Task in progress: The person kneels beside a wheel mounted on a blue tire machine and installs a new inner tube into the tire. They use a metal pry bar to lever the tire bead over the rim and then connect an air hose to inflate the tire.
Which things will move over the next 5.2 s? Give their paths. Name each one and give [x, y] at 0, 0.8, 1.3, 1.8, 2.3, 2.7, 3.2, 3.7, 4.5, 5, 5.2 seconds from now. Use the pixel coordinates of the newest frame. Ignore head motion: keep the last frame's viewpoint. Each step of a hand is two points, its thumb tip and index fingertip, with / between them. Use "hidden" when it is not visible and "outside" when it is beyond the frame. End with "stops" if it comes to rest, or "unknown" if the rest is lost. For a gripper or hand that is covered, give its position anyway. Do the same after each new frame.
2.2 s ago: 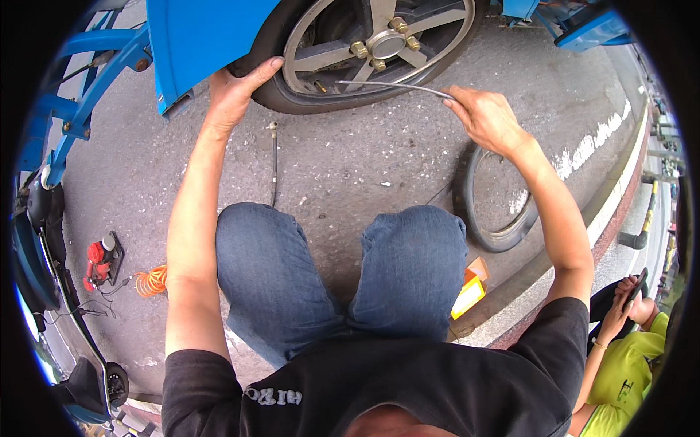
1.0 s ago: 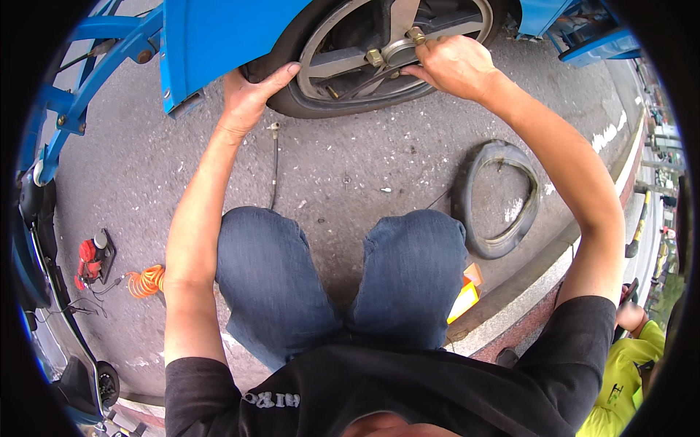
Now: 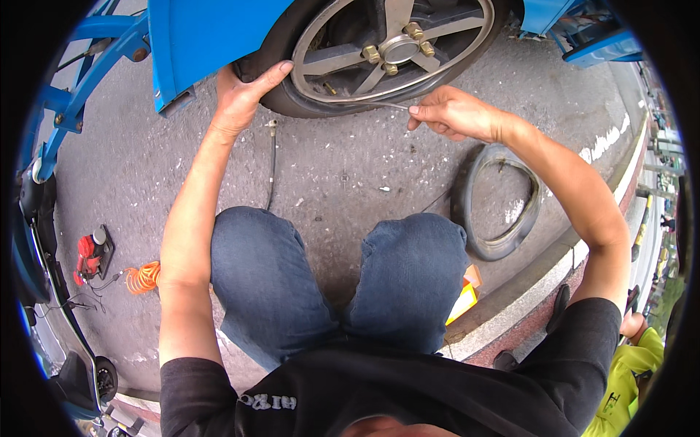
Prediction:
metal pry bar: [383, 104] [368, 144] [353, 152] [325, 157] [303, 156] [281, 156] [314, 148] [399, 91] [377, 72] stops
left hand: [289, 67]/[261, 31] [285, 67]/[259, 32] [272, 68]/[256, 36] [273, 68]/[260, 35] [283, 54]/[268, 25] [286, 65]/[257, 31] [279, 63]/[261, 23] [287, 60]/[265, 25] [286, 60]/[267, 26] [281, 63]/[263, 26] [276, 58]/[259, 20]
right hand: [410, 111]/[413, 131] [377, 170]/[379, 188] [363, 187]/[364, 198] [322, 191]/[332, 198] [295, 197]/[300, 195] [267, 213]/[273, 208] [324, 167]/[329, 158] [430, 101]/[445, 101] [403, 73]/[425, 63] [398, 73]/[421, 63] [398, 72]/[429, 65]

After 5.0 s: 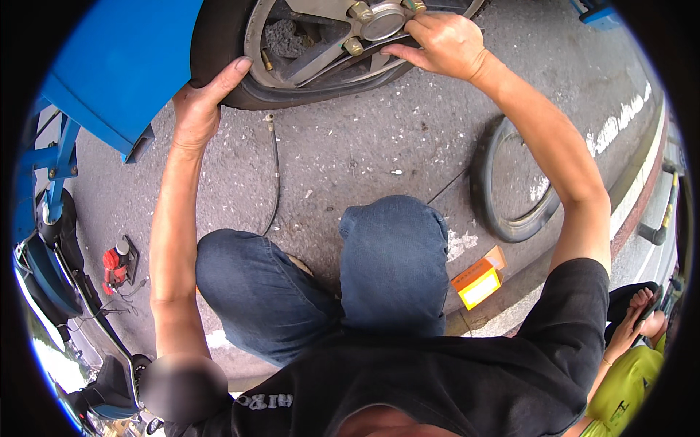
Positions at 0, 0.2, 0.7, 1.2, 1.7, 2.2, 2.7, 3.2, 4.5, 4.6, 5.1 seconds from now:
metal pry bar: [363, 54] [363, 51] [369, 54] [364, 48] [357, 51] [375, 94] [355, 124] [356, 131] [318, 138] [315, 134] [296, 141]
five-spoke wheel with black tire: [383, 24] [381, 24] [380, 24] [380, 24] [382, 25] [381, 24] [380, 24] [366, 49] [368, 42] [375, 32] [384, 22]
left hand: [246, 67]/[219, 31] [239, 63]/[214, 26] [243, 66]/[214, 31] [241, 62]/[216, 29] [244, 60]/[220, 27] [250, 63]/[218, 27] [246, 63]/[219, 26] [250, 64]/[233, 26] [240, 50]/[214, 20] [247, 49]/[230, 23] [247, 57]/[223, 23]
right hand: [389, 49]/[415, 34] [389, 48]/[424, 34] [398, 54]/[442, 46] [401, 48]/[437, 34] [376, 54]/[420, 36] [395, 105]/[440, 122] [382, 154]/[402, 180] [379, 165]/[394, 190] [322, 173]/[326, 183] [318, 170]/[321, 179] [286, 183]/[290, 186]

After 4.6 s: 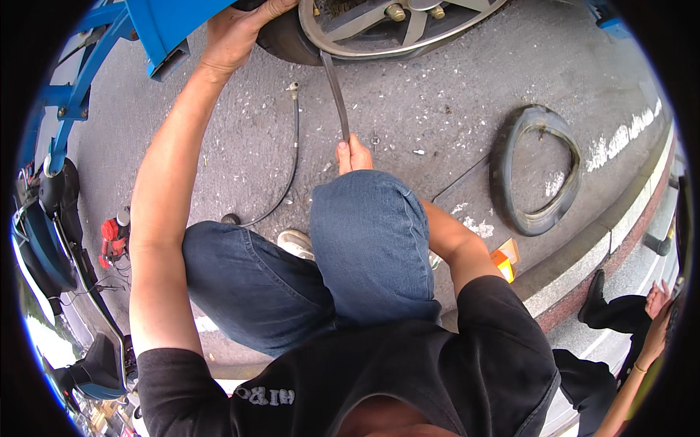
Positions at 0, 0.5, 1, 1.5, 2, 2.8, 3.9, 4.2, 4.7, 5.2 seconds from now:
metal pry bar: [340, 106] [320, 111] [298, 114] [305, 103] [380, 146] [422, 159] [362, 94] [358, 97] [336, 80] [408, 155]
five-spoke wheel with black tire: [416, 4] outside outside outside outside outside [377, 14] [392, 13] [416, 6] outside
left hand: outside [291, 7]/outside [290, 28]/outside [284, 27]/outside [287, 28]/outside [278, 31]/outside [297, 41]/[275, 7] [307, 56]/[288, 15] [300, 44]/[277, 14] [302, 59]/[274, 18]
right hand: [340, 142]/[341, 153] [306, 152]/[309, 156] [287, 170]/[290, 176] [300, 118]/[311, 121] [379, 158]/[385, 170] [449, 167]/[448, 159] [376, 109]/[368, 93] [367, 115]/[361, 97] [341, 92]/[342, 75] [417, 169]/[416, 155]

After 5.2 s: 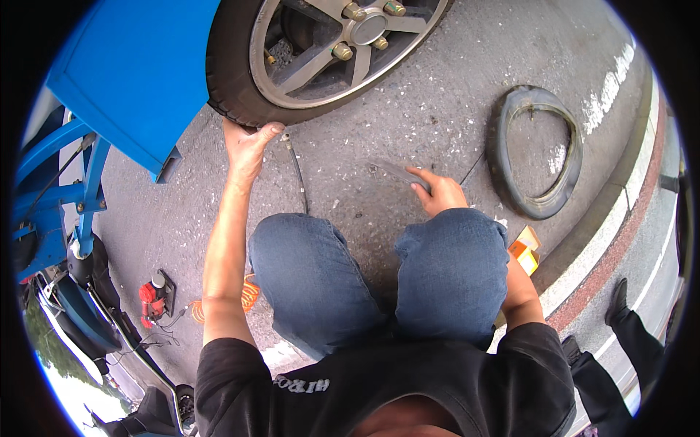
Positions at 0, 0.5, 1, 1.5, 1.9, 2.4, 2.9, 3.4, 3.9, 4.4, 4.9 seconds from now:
black air hose with orange coil: [302, 190] [302, 190] [302, 190] [299, 172] [295, 198] [262, 176] [260, 173] [263, 221] [274, 205] [275, 208] [278, 201]
left hand: [280, 121]/[245, 85] [267, 84]/[216, 68] [321, 138]/[293, 128] [311, 166]/[302, 164] [317, 179]/[324, 178] [287, 144]/[283, 153] [287, 136]/[278, 117] [299, 108]/[294, 88] [298, 107]/[292, 88] [299, 116]/[292, 91] [312, 115]/[296, 91]
right hand: [416, 187]/[413, 173] [450, 176]/[450, 170] [298, 92]/[309, 105] [314, 92]/[328, 103] [346, 140]/[338, 130] [315, 106]/[322, 119] [310, 95]/[313, 110] [309, 94]/[307, 112] [306, 94]/[301, 110] [312, 96]/[304, 106] [311, 93]/[307, 106]

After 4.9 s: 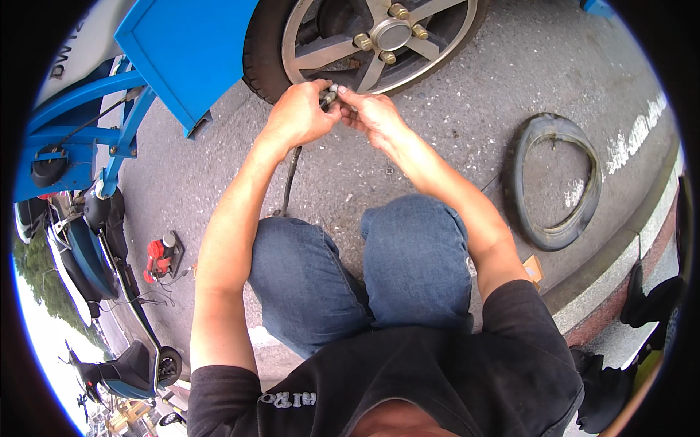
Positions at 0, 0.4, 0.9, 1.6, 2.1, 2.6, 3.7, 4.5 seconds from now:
black air hose with orange coil: [291, 177] [294, 187] [298, 187] [284, 223] [343, 205] [324, 213] [298, 203] [294, 191]
left hand: [337, 108]/[326, 85] [352, 108]/[328, 85] [340, 103]/[331, 86] [201, 288]/[195, 289] [157, 275]/[151, 272] [166, 263]/[163, 264] [282, 141]/[264, 103] [299, 78]/[273, 47]
right hand: [339, 89]/[335, 101] [339, 86]/[334, 97] [340, 85]/[339, 99] [346, 88]/[355, 70] [370, 83]/[389, 67] [351, 105]/[391, 75] [333, 101]/[355, 76] [333, 85]/[341, 88]

